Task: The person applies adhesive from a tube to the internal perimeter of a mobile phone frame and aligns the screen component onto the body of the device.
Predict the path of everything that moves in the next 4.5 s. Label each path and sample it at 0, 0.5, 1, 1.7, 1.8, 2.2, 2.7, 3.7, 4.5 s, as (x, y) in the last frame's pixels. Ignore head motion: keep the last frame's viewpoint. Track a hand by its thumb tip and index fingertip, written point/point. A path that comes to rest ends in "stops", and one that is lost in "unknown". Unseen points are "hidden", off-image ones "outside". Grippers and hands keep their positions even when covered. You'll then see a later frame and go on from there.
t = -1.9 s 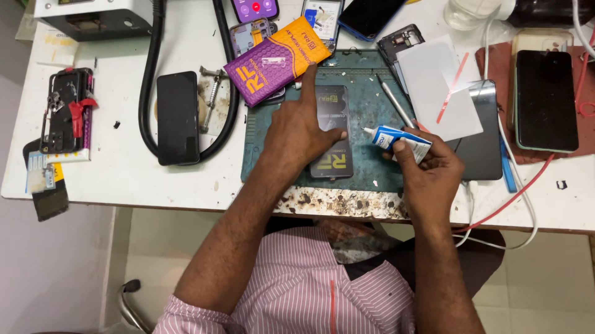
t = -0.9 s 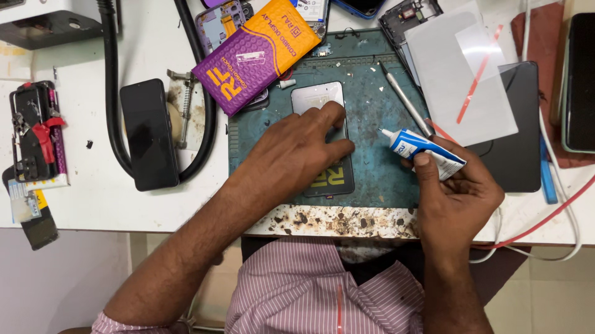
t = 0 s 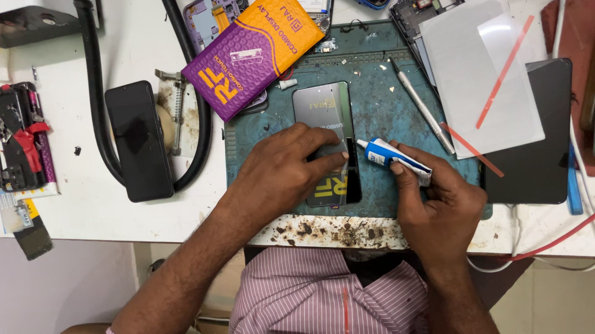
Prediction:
blue and white T-7000 adhesive tube: (397, 160) (395, 161) (393, 163) (391, 167) (391, 168) (390, 173) (389, 181) (389, 196) (388, 205)
phone with RF-printed replacement display: (327, 144) (326, 144) (325, 143) (325, 141) (325, 140) (324, 139) (323, 138) (322, 135) (321, 133)
left hand: (325, 169)/(338, 157) (327, 170)/(338, 158) (320, 172)/(338, 159) (331, 174)/(338, 156) (334, 177)/(338, 156) (335, 175)/(337, 155) stops
right hand: (397, 162)/(403, 145) (394, 167)/(401, 148) (394, 168)/(399, 151) (395, 173)/(398, 155) (394, 174)/(397, 156) (395, 181)/(400, 162) (394, 189)/(397, 172) (399, 207)/(398, 187) (395, 218)/(397, 199)

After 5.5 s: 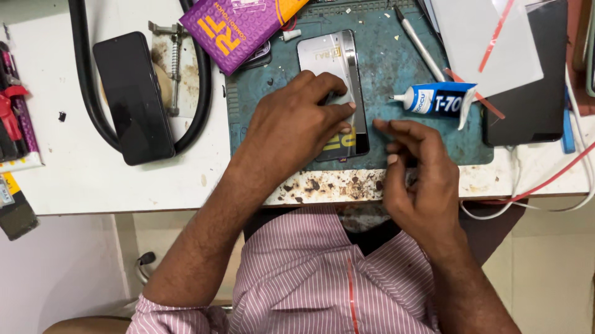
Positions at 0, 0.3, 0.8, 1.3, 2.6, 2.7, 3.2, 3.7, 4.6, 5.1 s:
phone with RF-printed replacement display: (333, 96) (335, 97) (336, 94) (338, 93) (338, 98) (338, 98) (338, 98) (338, 98) (338, 107) (330, 115)
left hand: (348, 128)/(347, 110) (349, 136)/(351, 112) (353, 131)/(355, 109) (354, 129)/(356, 107) outside outside outside outside (329, 106)/(367, 91) (310, 135)/(329, 84)
right hand: (395, 156)/(396, 122) (397, 150)/(391, 118) (408, 169)/(397, 149) (426, 187)/(417, 167) (427, 164)/(434, 142) (427, 165)/(434, 142) (427, 164)/(433, 143) (428, 165)/(434, 146) (437, 170)/(458, 157) (479, 138)/(477, 110)

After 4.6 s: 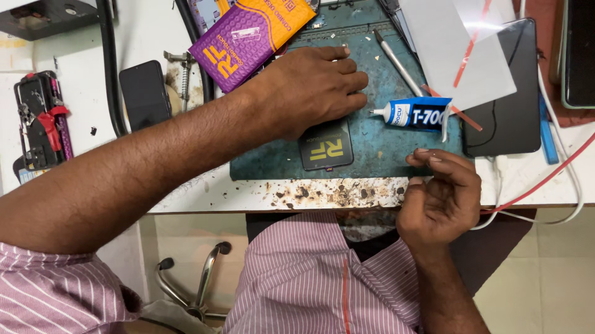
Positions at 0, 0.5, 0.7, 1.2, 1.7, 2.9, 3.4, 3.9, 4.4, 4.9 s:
blue and white T-7000 adhesive tube: (416, 114) (416, 114) (420, 107) (426, 117) (428, 132) (422, 142) (403, 130) (406, 127) (402, 127) (402, 133)
phone with RF-printed replacement display: (323, 115) (315, 122) (311, 125) (308, 127) (309, 122) (309, 123) (307, 123) (305, 122) (307, 125) (307, 126)
left hand: (316, 114)/(349, 100) (297, 141)/(313, 94) (303, 150)/(307, 95) (341, 115)/(348, 100) (347, 116)/(363, 98) (338, 123)/(341, 119) (326, 134)/(339, 119) (327, 133)/(348, 113) (323, 132)/(341, 119) (324, 133)/(343, 117)
right hand: (420, 176)/(436, 162) (449, 142)/(441, 114) (421, 127)/(407, 85) (412, 118)/(417, 84) (418, 136)/(432, 96) (408, 137)/(426, 121) (398, 120)/(406, 105) (398, 118)/(408, 103) (396, 117)/(403, 103) (395, 125)/(404, 111)

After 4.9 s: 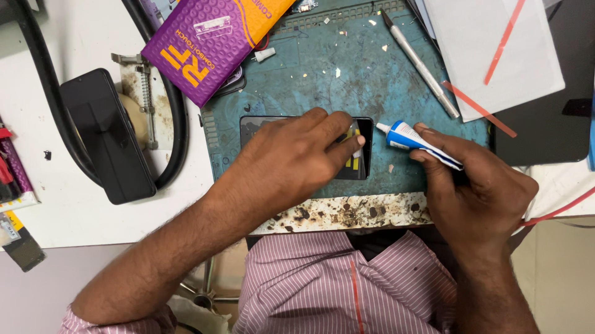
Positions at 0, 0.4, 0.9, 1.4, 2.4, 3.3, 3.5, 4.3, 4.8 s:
blue and white T-7000 adhesive tube: (421, 145) (419, 148) (417, 157) (412, 167) (406, 190) (404, 202) (417, 201) (437, 172) (453, 148)
left hand: (327, 154)/(349, 133) (329, 150)/(351, 132) (332, 147)/(355, 131) (340, 150)/(355, 133) (356, 148)/(350, 133) (354, 144)/(352, 128) (352, 143)/(352, 128) (341, 153)/(351, 133) (346, 150)/(348, 131)
right hand: (417, 146)/(429, 130) (417, 148)/(427, 133) (419, 158)/(423, 142) (413, 168)/(419, 156) (414, 189)/(412, 178) (413, 203)/(409, 190) (419, 197)/(428, 182) (427, 140)/(392, 102) (421, 172)/(393, 138)

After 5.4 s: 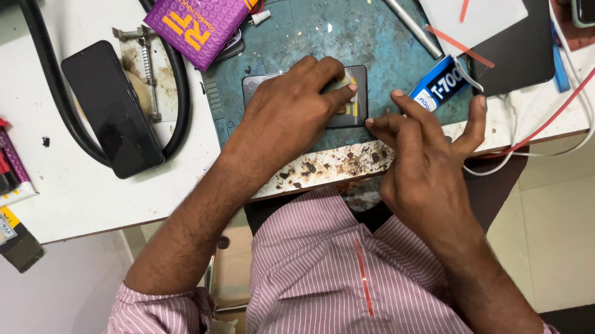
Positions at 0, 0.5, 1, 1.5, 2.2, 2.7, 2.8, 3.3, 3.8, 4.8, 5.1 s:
blue and white T-7000 adhesive tube: (437, 86) (437, 86) (437, 86) (437, 86) (437, 86) (437, 86) (437, 86) (437, 86) (437, 86) (466, 96) (451, 78)
phone with RF-printed replacement display: (305, 100) (305, 101) (307, 102) (304, 100) (305, 99) (304, 98) (304, 97) (309, 94) (310, 92) (297, 96) (318, 80)
left hand: (343, 105)/(346, 90) (344, 103)/(344, 90) (346, 105)/(346, 91) (348, 103)/(340, 91) (343, 103)/(343, 90) (339, 103)/(346, 89) (341, 101)/(346, 87) (340, 99)/(351, 87) (332, 104)/(354, 74) (324, 98)/(322, 66) (329, 58)/(310, 1)
right hand: (406, 154)/(384, 126) (429, 120)/(407, 72) (418, 96)/(398, 36) (403, 116)/(384, 65) (420, 109)/(400, 49) (410, 128)/(397, 73) (409, 136)/(393, 88) (465, 115)/(434, 83) (435, 101)/(414, 72) (475, 126)/(462, 64) (451, 96)/(453, 54)

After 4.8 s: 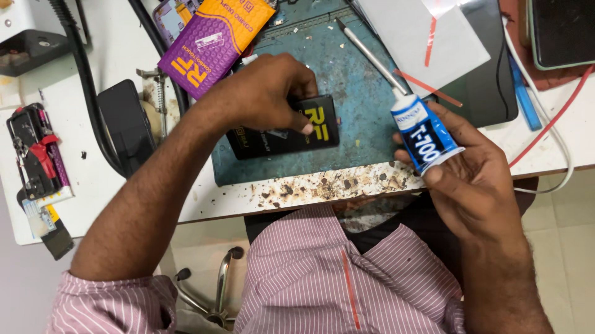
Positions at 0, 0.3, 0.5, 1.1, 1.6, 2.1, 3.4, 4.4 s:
blue and white T-7000 adhesive tube: (424, 135) (413, 118) (397, 101) (380, 88) (371, 83) (367, 81) (357, 87) (353, 102)
phone with RF-printed replacement display: (283, 127) (303, 114) (296, 120) (295, 115) (301, 125) (301, 122) stops
left hand: (306, 130)/(306, 102) (310, 95)/(296, 47) (301, 105)/(277, 44) (304, 105)/(282, 42) (296, 80)/(314, 64) (311, 80)/(306, 76) (300, 82)/(305, 74) (300, 79)/(304, 72)
right hand: (427, 164)/(424, 105) (409, 134)/(416, 96) (392, 114)/(406, 83) (378, 90)/(386, 76) (371, 84)/(377, 72) (370, 81)/(371, 70) (374, 94)/(363, 81) (366, 107)/(359, 97)

